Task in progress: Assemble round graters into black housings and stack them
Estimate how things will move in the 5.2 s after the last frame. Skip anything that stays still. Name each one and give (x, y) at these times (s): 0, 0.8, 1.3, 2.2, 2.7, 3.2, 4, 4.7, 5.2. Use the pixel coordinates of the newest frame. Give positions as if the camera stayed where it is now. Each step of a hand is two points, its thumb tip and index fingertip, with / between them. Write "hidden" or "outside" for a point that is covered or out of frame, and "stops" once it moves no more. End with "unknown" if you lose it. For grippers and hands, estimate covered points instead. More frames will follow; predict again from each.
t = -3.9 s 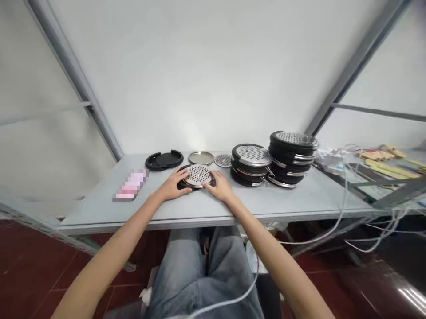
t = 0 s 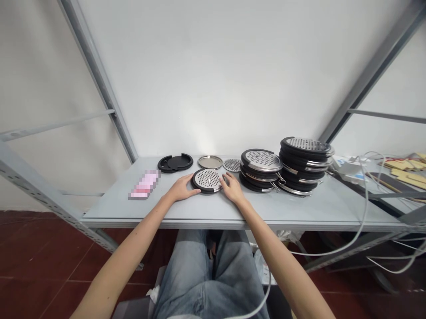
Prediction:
round grater in black housing: (208, 181) (208, 181) (207, 180) (206, 179) (205, 180) (205, 180) (218, 162) (262, 152) (251, 145)
left hand: (200, 191)/(197, 173) (200, 195)/(200, 175) (200, 192)/(202, 180) (198, 186)/(201, 177) (199, 188)/(200, 178) (196, 185)/(198, 178) (197, 183)/(185, 162) (203, 185)/(206, 174) (233, 156)/(240, 147)
right hand: (220, 178)/(222, 175) (219, 181)/(219, 177) (217, 181)/(218, 176) (216, 184)/(218, 172) (211, 190)/(209, 181) (214, 192)/(213, 176) (235, 173)/(223, 167) (286, 157)/(274, 150) (271, 147)/(259, 141)

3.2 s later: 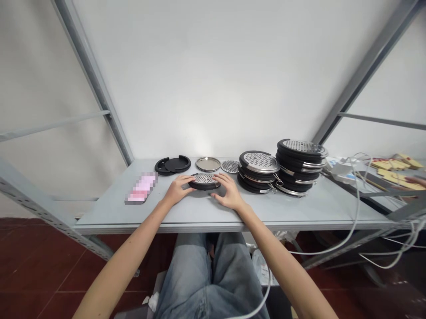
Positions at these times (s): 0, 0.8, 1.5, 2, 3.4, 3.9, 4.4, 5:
round grater in black housing: (204, 182) (218, 164) (259, 154) (247, 147) (254, 146) (257, 155) stops
left hand: (195, 187)/(196, 180) (196, 185)/(183, 164) (202, 187)/(205, 176) (232, 158)/(238, 149) (193, 181)/(194, 180) (192, 180)/(193, 179) (192, 181)/(194, 181) (193, 181)/(194, 183)
right hand: (213, 194)/(212, 178) (234, 175)/(223, 169) (283, 158)/(272, 152) (269, 149)/(258, 143) (269, 151)/(262, 145) (276, 162)/(269, 153) (275, 168)/(268, 158) (277, 166)/(271, 157)

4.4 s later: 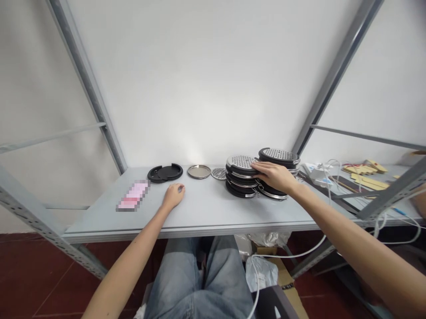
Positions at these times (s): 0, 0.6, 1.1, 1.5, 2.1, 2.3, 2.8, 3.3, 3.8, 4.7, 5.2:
shallow round steel tray: (199, 171) (199, 171) (199, 171) (199, 171) (199, 171) (199, 171) (199, 171) (199, 171) (197, 167) (190, 165) (193, 175)
left hand: (184, 188)/(185, 188) (184, 188)/(185, 190) (184, 189)/(186, 190) (184, 189)/(186, 190) (185, 189)/(186, 190) (185, 190)/(187, 190) (185, 190)/(186, 190) (188, 188)/(189, 188) (181, 179)/(182, 181) (180, 179)/(182, 181) (182, 178)/(182, 177)
right hand: (256, 174)/(250, 165) (257, 172)/(252, 164) (255, 172)/(251, 160) (244, 174)/(242, 163) (243, 174)/(239, 166) (239, 175)/(236, 165) (196, 182)/(193, 179) (203, 184)/(205, 175) (201, 182)/(200, 173) (198, 176)/(194, 176) (202, 190)/(197, 191)

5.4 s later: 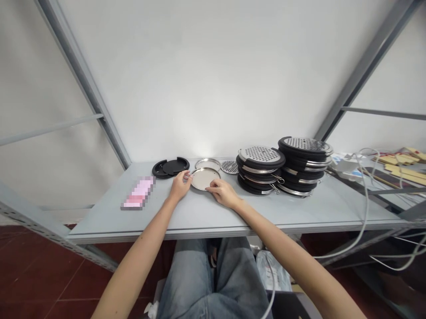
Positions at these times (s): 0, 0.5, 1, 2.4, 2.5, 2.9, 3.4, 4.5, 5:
left hand: (192, 176)/(191, 172) (191, 186)/(195, 179) (199, 181)/(197, 180) (203, 197)/(201, 183) (203, 196)/(201, 183) (203, 196)/(201, 183) stops
right hand: (211, 190)/(205, 191) (208, 195)/(206, 192) (214, 177)/(219, 172) (218, 176)/(226, 175) (217, 176)/(227, 175) (216, 177)/(227, 173) (216, 176)/(220, 172) (219, 172)/(222, 172) (225, 174)/(220, 171)

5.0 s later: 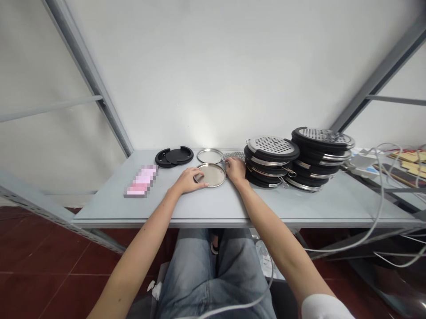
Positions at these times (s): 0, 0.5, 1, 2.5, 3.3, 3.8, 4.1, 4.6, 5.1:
shallow round steel tray: (210, 175) (210, 176) (208, 176) (208, 179) (209, 184) (209, 188) (210, 188) (211, 183) (210, 184)
perforated steel grater disc: (234, 159) (230, 157) (213, 161) (212, 168) (216, 165) (211, 173) (211, 177) (211, 181) (211, 181)
left hand: (208, 185)/(205, 177) (208, 185)/(205, 175) (204, 180)/(196, 164) (199, 167)/(201, 168) (196, 174)/(198, 171) (208, 191)/(201, 159) (208, 198)/(204, 162) (209, 199)/(208, 169) (209, 198)/(209, 172)
right hand: (230, 164)/(225, 162) (228, 159)/(222, 155) (220, 165)/(213, 162) (228, 162)/(223, 164) (227, 162)/(227, 160) (221, 167)/(220, 164) (221, 169)/(218, 166) (222, 170)/(214, 169) (219, 174)/(212, 170)

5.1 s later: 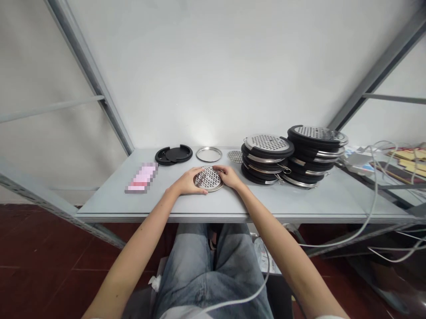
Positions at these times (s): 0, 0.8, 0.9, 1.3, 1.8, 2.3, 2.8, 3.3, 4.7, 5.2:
left hand: (207, 194)/(207, 170) (207, 194)/(206, 173) (207, 195)/(206, 173) (207, 195)/(206, 173) (207, 194)/(206, 168) (207, 194)/(204, 166) (206, 189)/(205, 168) (206, 186)/(205, 170) stops
right hand: (217, 172)/(211, 168) (217, 171)/(215, 172) (217, 171)/(215, 172) (216, 173)/(214, 173) (217, 173)/(215, 174) (218, 172)/(216, 175) (221, 170)/(219, 172) (223, 168)/(222, 171) (218, 168)/(217, 171) (218, 169)/(217, 169)

